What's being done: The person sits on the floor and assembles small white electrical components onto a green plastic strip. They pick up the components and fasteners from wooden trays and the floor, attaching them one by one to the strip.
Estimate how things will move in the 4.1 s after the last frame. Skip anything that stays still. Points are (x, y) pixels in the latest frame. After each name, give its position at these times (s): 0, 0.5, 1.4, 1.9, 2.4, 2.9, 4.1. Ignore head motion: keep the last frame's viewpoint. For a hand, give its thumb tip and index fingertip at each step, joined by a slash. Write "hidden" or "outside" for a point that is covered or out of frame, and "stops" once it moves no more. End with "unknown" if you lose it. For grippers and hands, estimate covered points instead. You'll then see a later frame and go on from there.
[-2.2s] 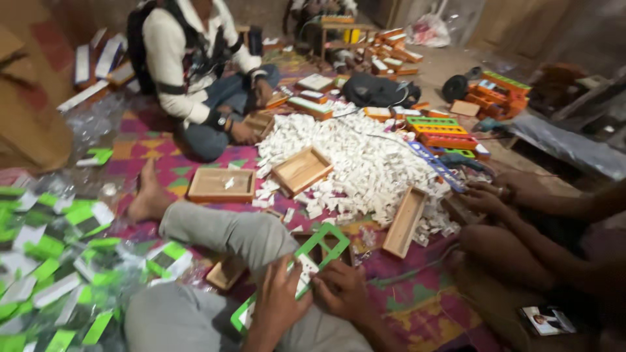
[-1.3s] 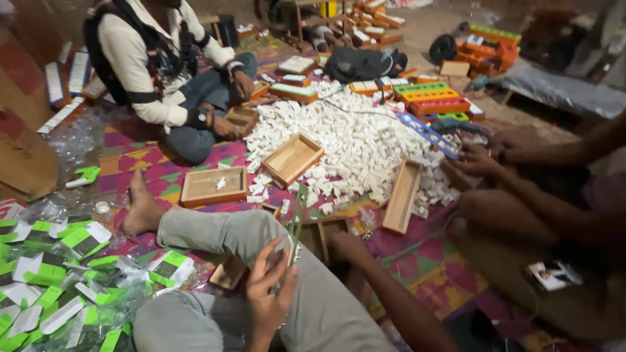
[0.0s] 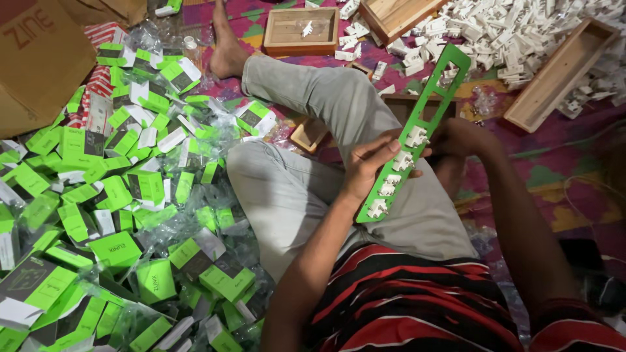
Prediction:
green plastic strip with white switches: (414, 137) (414, 139) (422, 140) (426, 142) (425, 140) (426, 143) (429, 148)
left hand: (394, 144)/(411, 130) (395, 146)/(413, 131) (420, 159)/(419, 136) (425, 165)/(424, 137) (426, 163)/(426, 138) (427, 165)/(427, 141) (429, 162)/(431, 137)
right hand: (434, 153)/(432, 147) (446, 149)/(430, 135) (444, 143)/(443, 134) (441, 144)/(442, 135) (433, 148)/(436, 142) (435, 149)/(439, 140) (441, 151)/(444, 138)

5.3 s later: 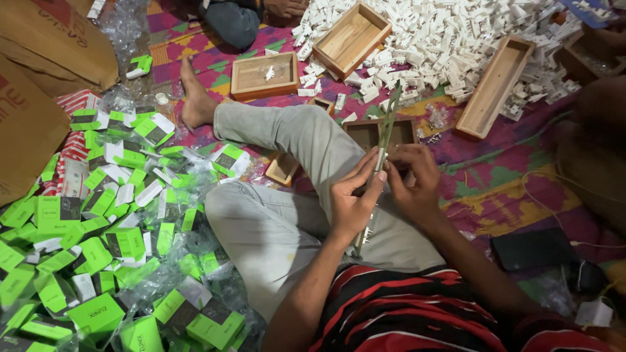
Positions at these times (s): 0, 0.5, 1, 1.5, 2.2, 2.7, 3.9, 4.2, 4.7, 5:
right hand: (388, 164)/(393, 157) (386, 164)/(391, 157) (386, 165)/(388, 157) (389, 164)/(391, 157) (389, 160)/(394, 155) (391, 159)/(394, 152) (386, 163)/(390, 153) (379, 148)/(376, 143) (364, 150)/(365, 147) (364, 154)/(364, 148)

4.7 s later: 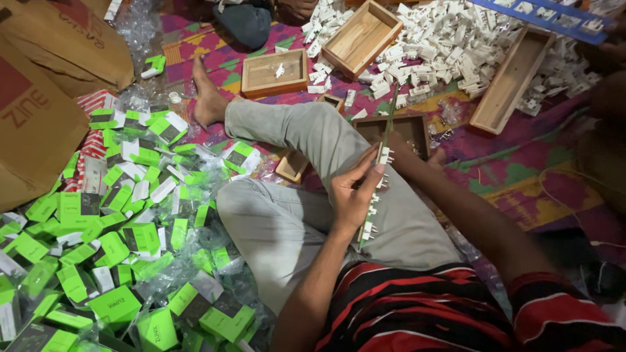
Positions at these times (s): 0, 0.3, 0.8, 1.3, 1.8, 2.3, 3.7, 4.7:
right hand: (374, 149)/(374, 146) (373, 153)/(373, 147) (403, 154)/(409, 149) (402, 153)/(405, 147) (408, 150)/(406, 144) (413, 140)/(410, 134) (394, 151)/(395, 141) (401, 153)/(402, 141)

